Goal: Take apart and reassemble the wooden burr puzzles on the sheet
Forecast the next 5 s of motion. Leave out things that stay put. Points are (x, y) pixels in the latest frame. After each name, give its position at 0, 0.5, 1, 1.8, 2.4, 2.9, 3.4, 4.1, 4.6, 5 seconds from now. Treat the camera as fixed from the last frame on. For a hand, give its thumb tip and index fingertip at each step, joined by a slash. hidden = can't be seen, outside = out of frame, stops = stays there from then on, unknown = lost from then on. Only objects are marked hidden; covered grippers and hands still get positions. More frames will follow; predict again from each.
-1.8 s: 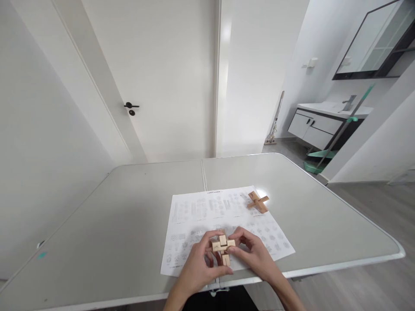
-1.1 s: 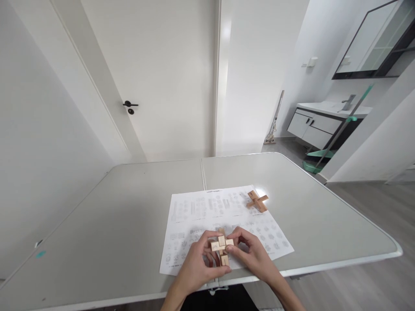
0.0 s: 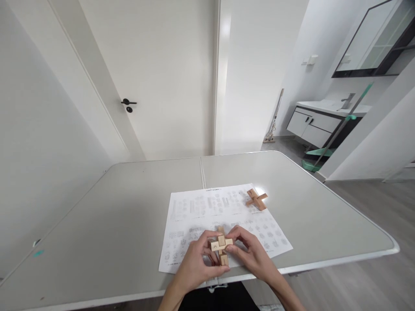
light wooden burr puzzle: (222, 246) (221, 247) (218, 247) (209, 234) (207, 234) (207, 236) (206, 236) (209, 240) (211, 243) (211, 247)
left hand: (230, 270)/(224, 241) (230, 269)/(224, 240) (229, 266)/(221, 238) (219, 246)/(211, 227) (218, 245)/(209, 225) (220, 247)/(210, 226) (218, 248)/(207, 225) (219, 254)/(214, 231) (220, 257)/(216, 232) (226, 264)/(216, 233)
right hand: (229, 246)/(228, 244) (229, 246)/(227, 244) (230, 241)/(228, 239) (222, 234)/(223, 234) (231, 226)/(229, 231) (224, 231)/(226, 235) (225, 234)/(224, 233) (220, 250)/(221, 246) (221, 252)/(221, 248) (228, 244)/(222, 234)

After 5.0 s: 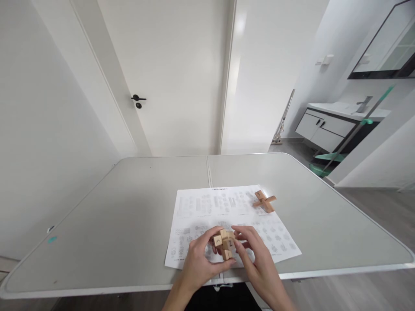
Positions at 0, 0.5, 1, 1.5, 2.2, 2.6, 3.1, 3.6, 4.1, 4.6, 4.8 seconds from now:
light wooden burr puzzle: (224, 243) (229, 248) (237, 228) (253, 206) (262, 218) stops
left hand: (234, 262)/(224, 230) (236, 269)/(231, 233) (231, 254)/(222, 220) (226, 242)/(226, 232) (226, 245)/(227, 251) (227, 247)/(224, 256) (227, 249)/(224, 259) (192, 231)/(188, 243) (196, 235)/(192, 246) stops
right hand: (237, 242)/(231, 232) (237, 241)/(234, 252) (246, 226)/(244, 240) (256, 207)/(257, 213) (253, 232)/(256, 243) (252, 233)/(260, 247) stops

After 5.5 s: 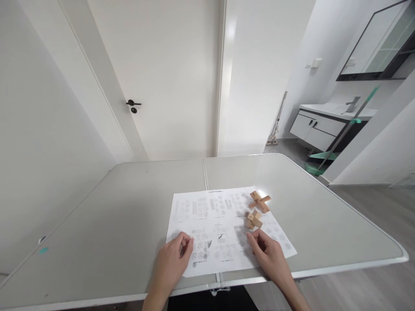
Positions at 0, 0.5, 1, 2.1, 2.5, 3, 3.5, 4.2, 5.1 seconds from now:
right hand: (249, 235)/(256, 249) (248, 235)/(256, 249) (248, 235)/(256, 248) (248, 235)/(256, 249) (248, 235)/(256, 249) (248, 235)/(255, 249) (249, 235)/(256, 249) (253, 236)/(259, 249) (262, 229)/(261, 220)

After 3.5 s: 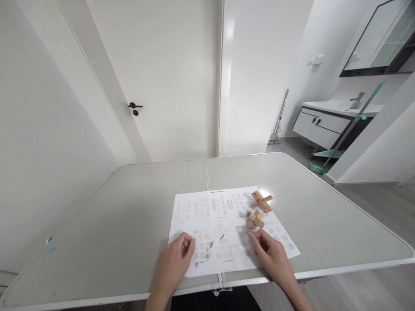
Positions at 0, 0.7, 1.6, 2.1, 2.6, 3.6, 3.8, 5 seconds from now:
light wooden burr puzzle: (256, 220) (256, 220) (256, 221) (252, 222) (226, 215) (213, 204) (214, 205) (217, 202)
left hand: (194, 241)/(191, 252) (195, 240)/(192, 252) (194, 240)/(190, 251) (194, 239)/(190, 251) (227, 220)/(224, 209) (216, 204)/(217, 193) (218, 205)/(217, 195) (224, 201)/(220, 197)
right hand: (251, 236)/(258, 249) (255, 236)/(261, 250) (264, 229)/(264, 220) (257, 230)/(256, 224) (239, 213)/(239, 217) (218, 199)/(218, 204) (220, 203)/(223, 206) (217, 200)/(214, 188)

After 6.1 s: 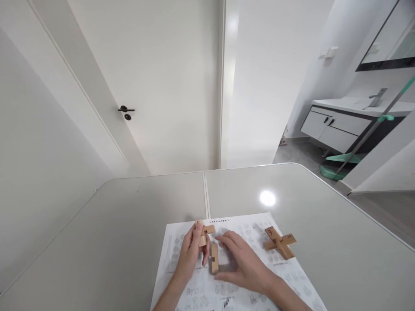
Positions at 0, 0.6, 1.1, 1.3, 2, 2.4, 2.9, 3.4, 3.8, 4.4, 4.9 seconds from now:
light wooden burr puzzle: (206, 233) (214, 243) (218, 232) (211, 228) (208, 243) (209, 248) (215, 244) (208, 241) (200, 237) (191, 238) (187, 241)
light notched wooden bar: hidden (215, 245) (220, 236) (218, 242) (224, 259) (225, 259) hidden hidden hidden hidden hidden
left hand: (202, 224)/(207, 239) (220, 249)/(214, 252) (220, 240)/(212, 245) (214, 238)/(206, 243) (206, 246)/(200, 254) (207, 236)/(206, 239) (217, 250)/(215, 231) (205, 247)/(211, 233) (203, 235)/(200, 222) (194, 234)/(197, 225) (193, 234)/(197, 229)
right hand: (217, 276)/(214, 241) (224, 248)/(221, 246) (230, 242)/(233, 243) (226, 247)/(234, 248) (223, 248)/(222, 245) (216, 279)/(217, 239) (223, 263)/(217, 234) (228, 258)/(219, 231) (228, 258)/(219, 236) (295, 262)/(283, 240) (286, 253)/(279, 236)

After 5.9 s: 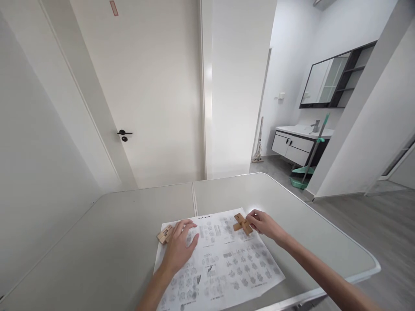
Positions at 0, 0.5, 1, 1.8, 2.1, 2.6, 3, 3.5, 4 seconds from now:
dark wooden cross puzzle: (243, 224) (235, 229) (236, 231) (237, 236) (238, 235) (238, 238) (228, 232) (229, 236) (235, 238)
left hand: (196, 234)/(197, 228) (249, 255)/(234, 212) (243, 248)/(234, 213) (248, 262)/(238, 217) (248, 258)/(235, 214) (248, 263)/(236, 214) (237, 253)/(223, 212) (238, 255)/(225, 216) (245, 266)/(232, 221)
right hand: (246, 217)/(249, 223) (246, 221)/(243, 227) (247, 225)/(244, 228) (250, 233)/(247, 234) (249, 231)/(246, 231) (245, 224)/(237, 225) (246, 251)/(247, 228) (247, 243)/(242, 232) (244, 228)/(242, 231)

